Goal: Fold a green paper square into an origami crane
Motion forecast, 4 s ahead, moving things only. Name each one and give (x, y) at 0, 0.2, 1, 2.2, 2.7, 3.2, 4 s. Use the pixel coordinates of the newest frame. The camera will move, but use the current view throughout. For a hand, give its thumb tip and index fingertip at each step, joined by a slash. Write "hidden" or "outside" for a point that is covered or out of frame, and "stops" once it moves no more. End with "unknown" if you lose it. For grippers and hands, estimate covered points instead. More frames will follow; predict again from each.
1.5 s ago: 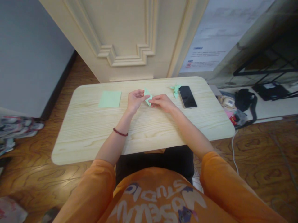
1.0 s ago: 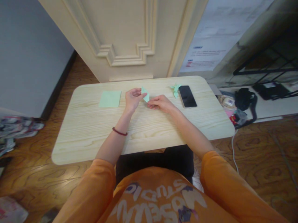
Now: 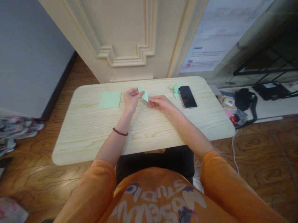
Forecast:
partly folded green origami paper: (144, 94) (145, 94) (144, 94) (149, 97) stops
left hand: (144, 92)/(140, 89) (146, 92)/(142, 90) (145, 91)/(140, 89) (151, 96)/(146, 91) stops
right hand: (147, 100)/(149, 103) (146, 101)/(148, 103) (146, 101)/(150, 103) (152, 96)/(154, 98) (151, 95)/(153, 98) (149, 96)/(153, 98) (149, 98)/(152, 100)

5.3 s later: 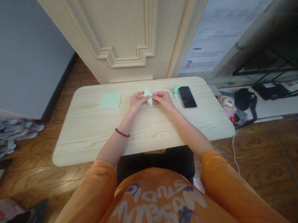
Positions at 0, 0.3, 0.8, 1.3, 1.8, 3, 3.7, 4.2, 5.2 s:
partly folded green origami paper: (149, 97) (148, 97) (142, 93) (148, 96) (151, 96) (149, 97) stops
left hand: (151, 95)/(146, 93) (151, 96)/(145, 92) (142, 90)/(136, 91) (150, 96)/(145, 93) (151, 97)/(149, 93) (153, 97)/(150, 95) (151, 94)/(147, 98) (151, 97)/(149, 97) (149, 96)/(149, 95)

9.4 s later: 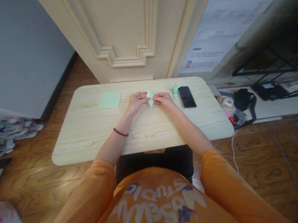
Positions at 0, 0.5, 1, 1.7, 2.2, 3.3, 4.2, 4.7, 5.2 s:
left hand: (151, 99)/(148, 94) (152, 100)/(148, 95) (152, 99)/(148, 96) (153, 101)/(150, 97) (153, 102)/(150, 98) (150, 97)/(146, 94) (150, 94)/(147, 96) (149, 93)/(145, 96) (151, 96)/(149, 95)
right hand: (151, 98)/(153, 99) (151, 99)/(153, 99) (151, 98)/(153, 98) (153, 94)/(155, 98) (150, 95)/(155, 99) (149, 98)/(152, 99) (151, 100)/(152, 98) (151, 100)/(153, 98) (152, 96)/(150, 92)

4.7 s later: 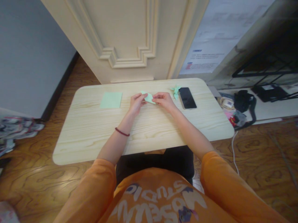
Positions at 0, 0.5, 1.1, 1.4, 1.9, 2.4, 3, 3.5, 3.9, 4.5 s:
right hand: (151, 100)/(153, 99) (153, 96)/(151, 93) (150, 96)/(151, 96) (150, 96)/(152, 98) (151, 96)/(152, 97) (152, 96)/(152, 97) (152, 96)/(153, 97) stops

